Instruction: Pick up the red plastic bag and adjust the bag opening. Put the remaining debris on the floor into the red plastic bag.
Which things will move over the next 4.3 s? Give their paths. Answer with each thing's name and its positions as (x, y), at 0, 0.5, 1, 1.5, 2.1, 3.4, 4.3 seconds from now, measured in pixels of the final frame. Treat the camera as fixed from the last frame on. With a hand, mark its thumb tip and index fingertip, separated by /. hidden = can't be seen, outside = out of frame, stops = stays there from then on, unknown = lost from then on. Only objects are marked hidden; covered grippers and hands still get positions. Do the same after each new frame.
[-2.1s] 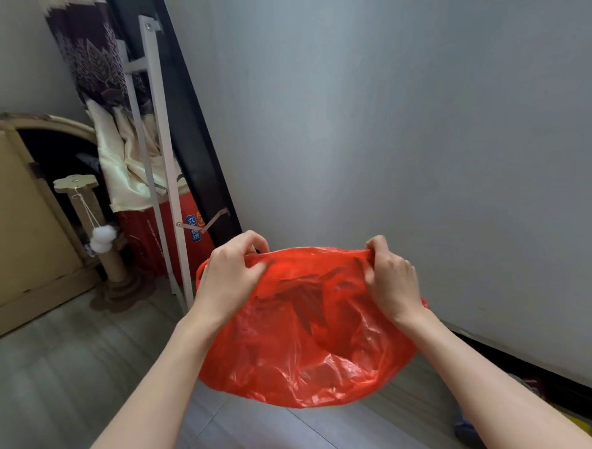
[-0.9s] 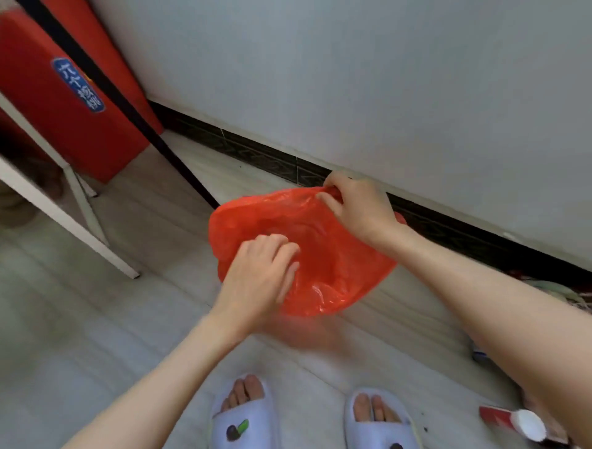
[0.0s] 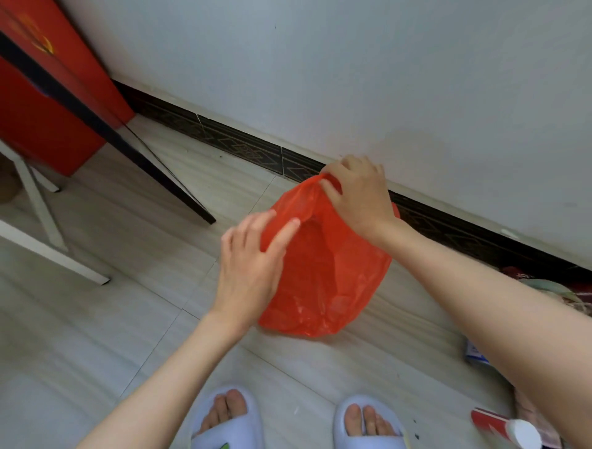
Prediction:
red plastic bag: (319, 264) (313, 275) (322, 301) (326, 311) (334, 325) (322, 308) (348, 298)
red tube with white cap: (504, 428) (504, 428) (504, 428) (504, 428) (504, 428) hidden (397, 303)
left hand: (277, 248)/(291, 217) (245, 233)/(252, 216) (251, 224)/(251, 225) (237, 230)/(238, 235) (259, 275)/(248, 234) (395, 370)/(406, 347) (385, 382)/(391, 365)
right hand: (321, 176)/(324, 174) (378, 253)/(382, 242) (391, 224)/(390, 223) (412, 252)/(410, 253) (387, 296)/(414, 244) (483, 405)/(502, 384) (397, 314)/(390, 291)

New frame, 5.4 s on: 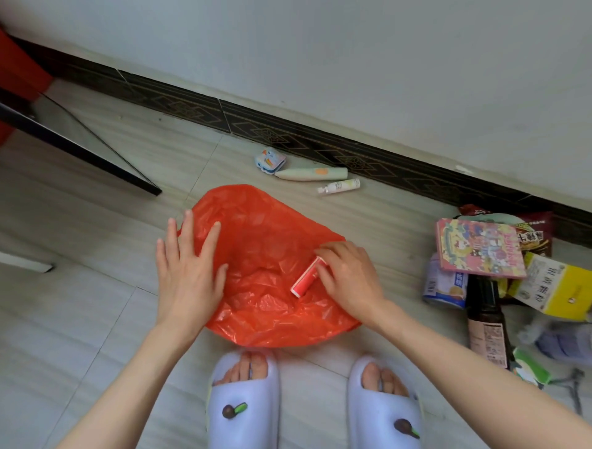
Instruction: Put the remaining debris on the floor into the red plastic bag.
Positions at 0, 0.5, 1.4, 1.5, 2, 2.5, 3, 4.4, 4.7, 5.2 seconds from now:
red plastic bag: (273, 268) (273, 268) (273, 268) (273, 268) (273, 268) (273, 268) (273, 268) (285, 259) (297, 258) (303, 278)
pale green electric toothbrush handle: (313, 173) (313, 173) (313, 152) (301, 179) (273, 255) (325, 204) stops
small white spray bottle: (339, 187) (339, 187) (330, 198) (317, 212) (300, 292) (310, 286) stops
small blue cartoon case: (270, 161) (270, 161) (270, 161) (270, 161) (270, 161) (272, 160) (291, 168) (351, 214) stops
pink cartoon notebook: (481, 247) (481, 247) (481, 247) (481, 247) (481, 247) (481, 247) (481, 247) (471, 190) (377, 230) (347, 228)
left hand: (220, 267)/(214, 223) (291, 181)/(298, 157) (294, 174)/(293, 150) (283, 200)/(282, 179) (253, 259)/(254, 253) (276, 178)/(270, 154) (291, 173)/(295, 155) (394, 279)/(392, 281) (402, 312)/(395, 314) (279, 216)/(274, 183)
right hand: (317, 267)/(317, 260) (347, 194)/(342, 178) (328, 204)/(331, 202) (316, 221)/(319, 220) (311, 275)/(304, 275) (348, 221)/(351, 197) (355, 226)/(357, 202) (487, 199)/(490, 192) (408, 200)/(400, 212) (373, 269)/(372, 259)

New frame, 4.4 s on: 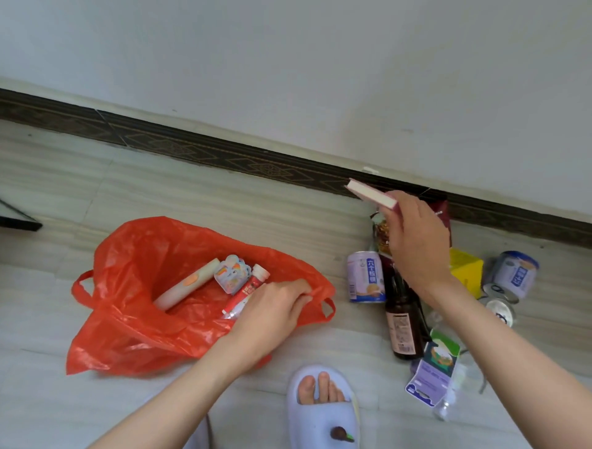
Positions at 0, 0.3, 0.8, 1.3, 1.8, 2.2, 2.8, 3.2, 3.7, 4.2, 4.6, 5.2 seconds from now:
red plastic bag: (190, 296) (205, 291) (221, 306) (227, 247) (242, 234) (258, 227) stops
pink cartoon notebook: (373, 195) (289, 246) (262, 248) stops
lavender drink can: (366, 276) (366, 276) (366, 276) (366, 276) (366, 276) (366, 276) (355, 278) (367, 286) (353, 229) (233, 225) (240, 241) (237, 258)
dark brown bottle: (403, 319) (403, 319) (403, 319) (403, 319) (403, 319) (403, 319) (384, 316) (390, 337) (407, 261) (281, 210) (287, 236) (293, 233)
yellow box: (465, 272) (465, 272) (465, 272) (465, 272) (465, 272) (465, 272) (465, 272) (465, 272) (465, 272) (465, 272) (465, 272) (441, 280)
left hand: (311, 295)/(312, 295) (318, 332)/(316, 330) (190, 240)/(179, 203) (144, 152)/(151, 148) (162, 181)/(150, 152) (307, 287)/(317, 259) (340, 320)/(348, 272) (359, 304)/(376, 278) (356, 265)/(354, 213) (244, 253)/(238, 214) (251, 269)/(242, 234) (370, 271)/(383, 240)
right hand: (385, 204)/(390, 195) (315, 212)/(310, 225) (297, 281)/(297, 269) (319, 209)/(320, 208) (339, 191)/(337, 188) (398, 293)/(404, 278) (378, 325)/(389, 320) (383, 348)/(393, 340) (395, 275)/(406, 259) (285, 237)/(296, 215) (292, 257)/(300, 227) (442, 280)/(447, 267)

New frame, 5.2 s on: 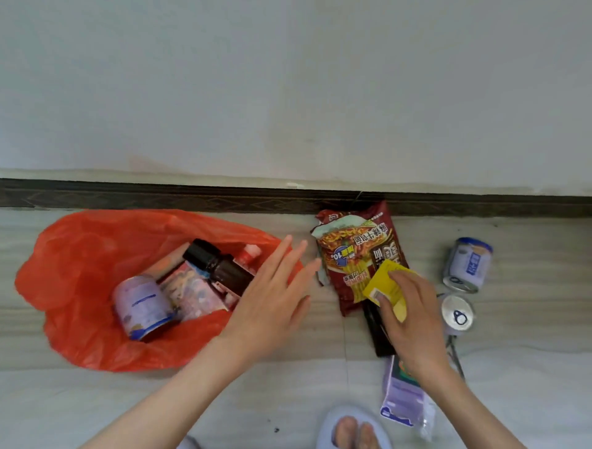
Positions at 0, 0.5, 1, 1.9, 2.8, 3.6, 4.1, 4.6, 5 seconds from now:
red plastic bag: (148, 289) (148, 289) (148, 289) (148, 289) (121, 290) (157, 287) (176, 295) stops
yellow box: (390, 288) (387, 293) (398, 283) (189, 274) (166, 292) (196, 287) stops
dark red instant noodle packet: (357, 250) (364, 253) (369, 250) (148, 285) (123, 295) stops
black squeeze tube: (376, 329) (376, 329) (376, 329) (376, 329) (376, 329) (376, 329) (376, 329) (376, 329) (377, 345)
lavender drink can: (454, 313) (454, 313) (454, 313) (454, 313) (454, 313) (454, 313) (454, 313) (454, 313) (440, 316)
left hand: (305, 298)/(312, 261) (363, 254)/(346, 212) (358, 239)/(358, 222) (110, 253)/(118, 248) (46, 209)/(63, 205) (174, 396)/(190, 354) (234, 410)/(244, 377) (330, 345)/(369, 314) (344, 351)/(372, 335)
right hand: (383, 291)/(390, 274) (380, 314)/(412, 258) (383, 290)/(434, 241) (150, 294)/(189, 218) (142, 321)/(143, 276) (246, 333)/(242, 328) (311, 370)/(303, 347) (446, 329)/(462, 299) (438, 331)/(450, 294)

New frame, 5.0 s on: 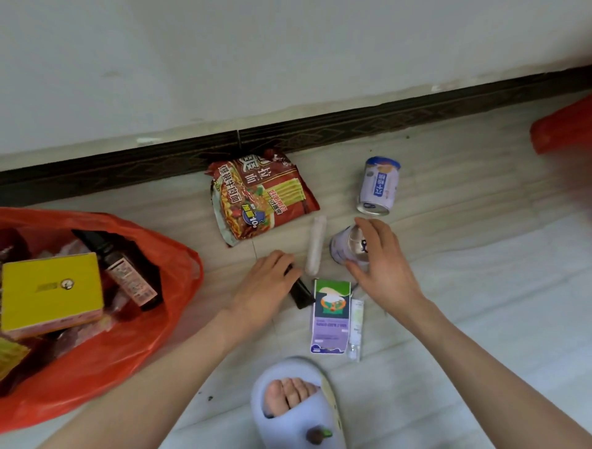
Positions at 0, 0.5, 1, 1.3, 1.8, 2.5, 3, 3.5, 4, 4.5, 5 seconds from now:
black squeeze tube: (299, 290) (240, 252) outside outside outside outside outside outside outside hidden hidden
lavender drink can: (352, 245) (305, 253) (101, 307) (109, 317) (121, 315) (123, 308) stops
green and purple box: (331, 317) (331, 317) (331, 317) (331, 317) (331, 317) (331, 317) (332, 316) (299, 292) (146, 272) outside (7, 279)
white spray bottle with clear cap: (355, 329) (355, 329) (355, 329) (355, 329) (355, 329) (355, 329) (359, 331) (356, 323) (236, 294) (104, 267) (128, 268)
left hand: (265, 305)/(291, 282) (232, 273)/(225, 247) outside outside (35, 337)/(42, 292) (265, 301)/(270, 260) (316, 350)/(328, 283) (297, 328)/(288, 265) (158, 311)/(131, 247) outside (79, 295)/(86, 256)
right hand: (349, 261)/(356, 221) (292, 271)/(312, 218) (77, 325)/(87, 258) (92, 323)/(86, 276) (106, 328)/(118, 296) (351, 303)/(366, 285) (357, 329)/(363, 327) (351, 332)/(358, 326) (242, 298)/(234, 284) (120, 271)/(116, 254) (176, 269)/(179, 243)

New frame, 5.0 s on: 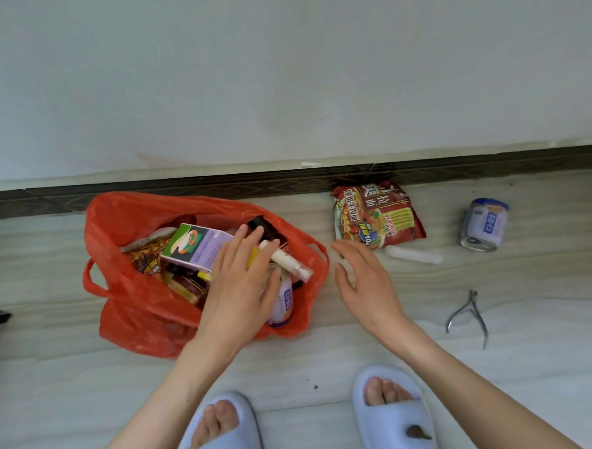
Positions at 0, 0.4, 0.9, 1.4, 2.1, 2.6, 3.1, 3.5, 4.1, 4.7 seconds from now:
red instant noodle packet: (376, 214) (376, 214) (376, 214) (376, 214) (376, 214) (376, 214) (376, 214) (383, 215) (390, 255) (364, 254)
translucent white tube: (413, 255) (413, 255) (418, 260) (392, 250) (185, 232) (182, 222) stops
metal cuticle nippers: (469, 314) (471, 305) (463, 312) (432, 300) (237, 220) (243, 232) hidden hidden hidden hidden
lavender drink can with blue rim: (485, 224) (485, 224) (485, 224) (485, 224) (485, 224) (485, 224) (485, 224) (486, 219) (455, 247) (434, 252)
left hand: (276, 268)/(274, 242) (380, 270)/(393, 249) (386, 273)/(398, 257) (370, 258)/(374, 242) (164, 256)/(164, 229) (204, 254)/(200, 227) (355, 251)/(360, 217) (386, 243)/(385, 200) (381, 243)/(374, 214) (338, 223)/(333, 230)
right hand: (335, 263)/(330, 244) (460, 303)/(483, 294) (456, 312)/(476, 308) (431, 296)/(430, 295) (242, 219)/(233, 214) (290, 225)/(285, 211) (449, 233)/(464, 219) (470, 223)/(504, 217) (441, 266)/(474, 233) (421, 257)/(434, 258)

